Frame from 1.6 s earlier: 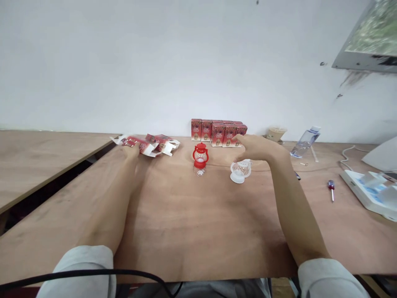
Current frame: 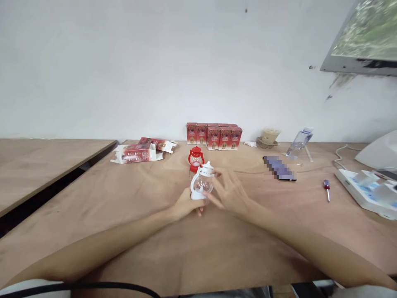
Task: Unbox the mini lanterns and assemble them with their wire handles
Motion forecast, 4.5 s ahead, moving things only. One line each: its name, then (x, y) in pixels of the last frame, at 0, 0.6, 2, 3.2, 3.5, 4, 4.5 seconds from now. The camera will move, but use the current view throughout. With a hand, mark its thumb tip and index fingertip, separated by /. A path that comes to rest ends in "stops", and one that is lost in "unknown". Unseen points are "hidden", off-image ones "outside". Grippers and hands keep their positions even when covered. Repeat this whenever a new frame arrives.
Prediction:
white mini lantern: (202, 182) (206, 193) (209, 199) (207, 191) (207, 189) (205, 203) (199, 193)
thin wire handle: hidden (220, 189) (227, 187) (214, 174) stops
left hand: (211, 203)/(205, 199) (210, 209)/(209, 197) (208, 216)/(209, 208) (205, 201)/(196, 187) (205, 198)/(195, 183) (213, 211)/(212, 190) (204, 196)/(203, 189)
right hand: (205, 190)/(206, 181) (223, 184)/(227, 190) (234, 174)/(233, 187) (223, 195)/(224, 178) (221, 192)/(214, 182) (215, 201)/(208, 192) (205, 200)/(205, 200)

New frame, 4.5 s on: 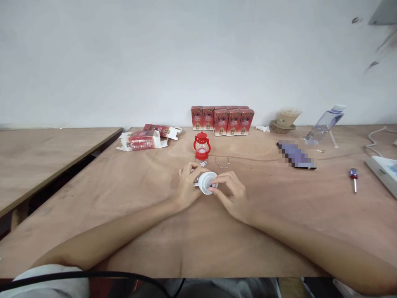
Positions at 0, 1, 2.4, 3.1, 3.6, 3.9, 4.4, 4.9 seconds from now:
white mini lantern: (205, 181) (199, 172) (199, 178) (198, 179) (198, 179) (198, 179) (198, 180) (198, 177)
left hand: (210, 184)/(209, 177) (202, 177)/(201, 167) (204, 180)/(205, 173) (204, 179)/(204, 172) (203, 178)/(204, 174) (203, 178)/(204, 173) (204, 178)/(204, 174) (203, 177)/(203, 171)
right hand: (211, 189)/(211, 189) (224, 163)/(224, 166) (208, 178)/(209, 181) (207, 180)/(207, 182) (207, 180)/(208, 182) (208, 179)/(208, 181) (207, 179)/(207, 182) (212, 177)/(212, 180)

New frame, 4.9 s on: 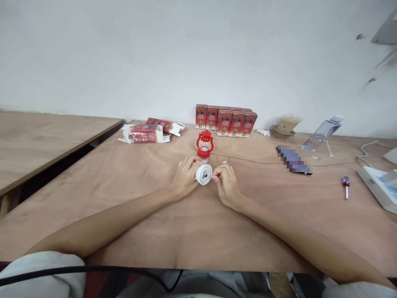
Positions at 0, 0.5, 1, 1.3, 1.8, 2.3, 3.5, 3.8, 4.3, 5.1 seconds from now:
right hand: (215, 174)/(214, 177) (226, 156)/(228, 160) (208, 177)/(208, 179) (207, 179)/(208, 181) (207, 180)/(207, 182) (208, 179)/(207, 181) (209, 178)/(208, 182) (209, 178)/(207, 182) stops

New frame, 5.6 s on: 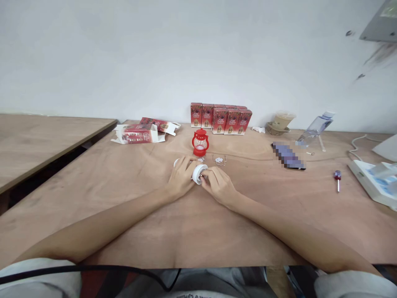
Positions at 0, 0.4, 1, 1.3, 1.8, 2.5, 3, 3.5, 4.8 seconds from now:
white mini lantern: (195, 172) (195, 172) (195, 172) (195, 172) (197, 167) (203, 151) (202, 159) (205, 172) (218, 140)
left hand: (200, 171)/(201, 166) (200, 172)/(202, 166) (199, 172)/(202, 168) (199, 172)/(201, 167) (200, 166)/(203, 162) (210, 153)/(216, 155) (204, 163)/(203, 156) (207, 175)/(211, 169) (205, 183)/(213, 183)
right hand: (203, 177)/(203, 178) (204, 176)/(202, 179) (204, 177)/(203, 180) (205, 177)/(204, 179) (214, 174)/(214, 175) (215, 165)/(213, 165) (220, 162)/(220, 161) (216, 158)/(218, 160) (223, 114)/(222, 115)

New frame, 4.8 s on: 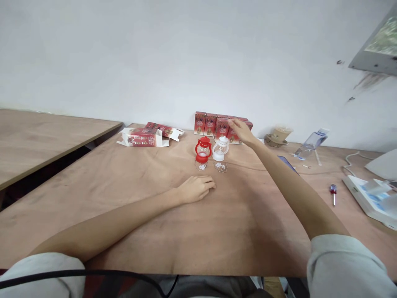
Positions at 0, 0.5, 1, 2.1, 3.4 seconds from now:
red cardboard lantern box: (221, 128) (224, 126) hidden (213, 170) (208, 168)
left hand: (207, 189)/(214, 190) (207, 188)/(213, 189) (212, 188)/(215, 177) (202, 167)/(198, 155) (199, 162)/(198, 159)

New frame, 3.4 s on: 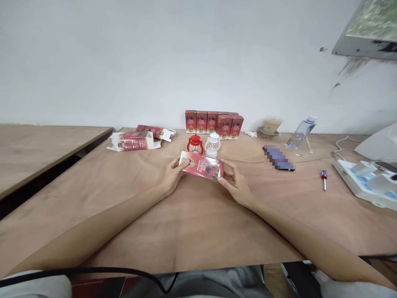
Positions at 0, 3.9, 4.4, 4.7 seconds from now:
red cardboard lantern box: (202, 166) (207, 189) stops

